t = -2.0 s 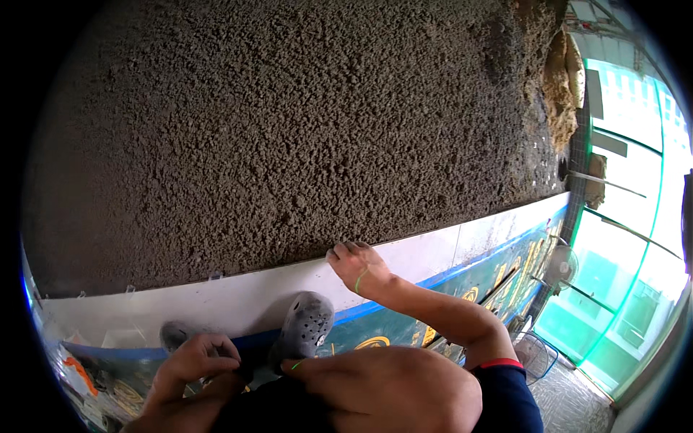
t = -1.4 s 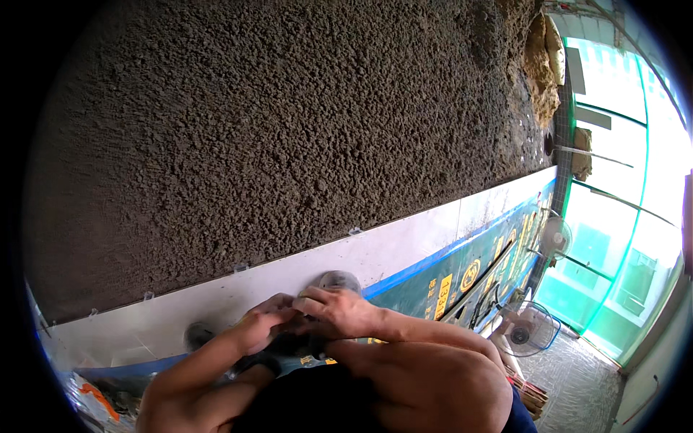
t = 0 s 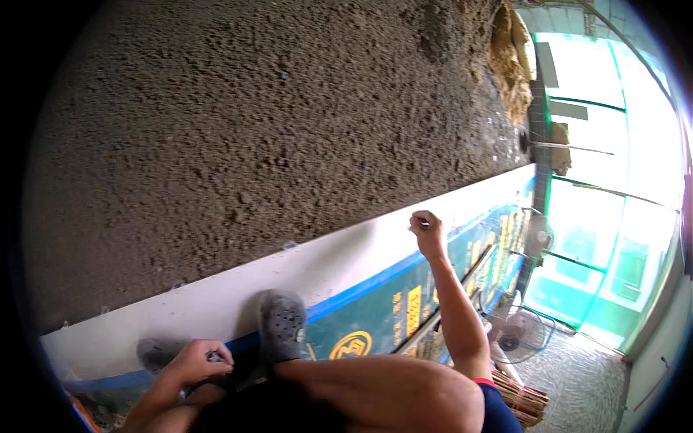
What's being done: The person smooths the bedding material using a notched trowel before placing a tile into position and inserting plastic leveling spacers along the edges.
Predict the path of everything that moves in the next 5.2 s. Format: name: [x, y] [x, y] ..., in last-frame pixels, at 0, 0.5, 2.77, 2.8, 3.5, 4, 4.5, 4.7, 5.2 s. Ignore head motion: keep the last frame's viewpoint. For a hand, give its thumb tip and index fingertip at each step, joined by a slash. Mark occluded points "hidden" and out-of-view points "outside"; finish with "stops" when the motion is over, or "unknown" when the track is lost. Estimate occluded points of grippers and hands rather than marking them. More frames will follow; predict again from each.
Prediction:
clear plastic leveling clip: [422, 224] [388, 210] stops
clear plastic leveling clip: [65, 324] [65, 324] [65, 324] [65, 324] [72, 314] [76, 315] [80, 371] [84, 389] hidden
handful of clear plastic clips: [215, 357] [201, 354] hidden hidden hidden hidden hidden hidden hidden
left hand: [223, 371]/[222, 365] [216, 368]/[214, 362] [71, 345]/[66, 331] [71, 342]/[67, 329] [72, 328]/[67, 312] [74, 326]/[74, 316] [70, 351]/[70, 350] unknown
right hand: [406, 221]/[407, 218] [394, 213]/[394, 211] [277, 317]/[293, 325] [276, 315]/[292, 325] [280, 302]/[301, 310] [278, 306]/[300, 314] [284, 280]/[294, 281] [253, 263]/[266, 264] [249, 268]/[263, 269]

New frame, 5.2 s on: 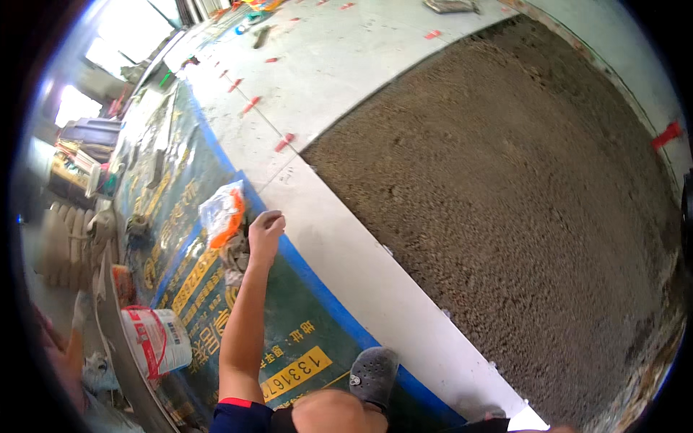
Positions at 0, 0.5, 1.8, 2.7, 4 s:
clear plastic leveling clip: hidden hidden hidden [369, 274] [368, 251]
lump of dark mortar: hidden hidden [569, 424] [556, 312] [377, 244]
left hand: [281, 218]/[280, 213] [358, 243]/[367, 235] [437, 313]/[431, 308] [363, 278]/[366, 274] [360, 253]/[365, 248]
right hand: [498, 390]/[497, 397] [480, 432]/outside [572, 418]/[573, 422] [552, 315]/[552, 309] [424, 304]/[429, 296]

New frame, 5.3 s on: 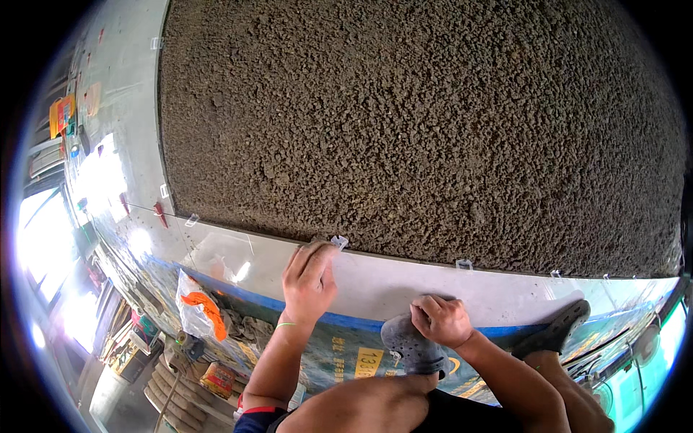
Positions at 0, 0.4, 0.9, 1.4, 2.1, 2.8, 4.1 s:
clear plastic leveling clip: [339, 241] [340, 244] [344, 242] [342, 241] [335, 240] [328, 238] [321, 237]
left hand: [327, 257]/[334, 248] [322, 260]/[335, 248] [324, 266]/[343, 245] [322, 266]/[341, 244] [319, 261]/[329, 245] [312, 246]/[317, 239] [302, 247]/[314, 241]

